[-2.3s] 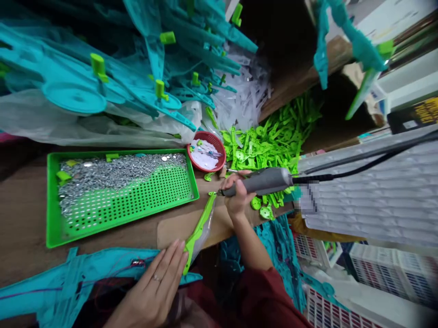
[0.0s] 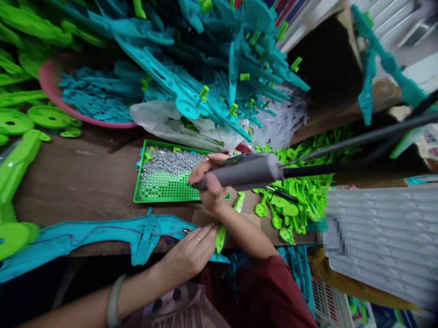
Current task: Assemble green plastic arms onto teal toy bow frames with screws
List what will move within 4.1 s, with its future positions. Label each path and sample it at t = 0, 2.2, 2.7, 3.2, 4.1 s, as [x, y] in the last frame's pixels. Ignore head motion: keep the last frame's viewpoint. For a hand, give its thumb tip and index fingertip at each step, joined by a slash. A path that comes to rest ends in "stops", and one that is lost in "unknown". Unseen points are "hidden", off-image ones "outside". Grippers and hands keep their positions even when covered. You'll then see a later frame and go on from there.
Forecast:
gray electric screwdriver: [241, 172] hidden [304, 212] [287, 163] [287, 163]
left hand: [209, 247]/[219, 234] [213, 247]/[223, 238] [201, 251]/[211, 238] unknown

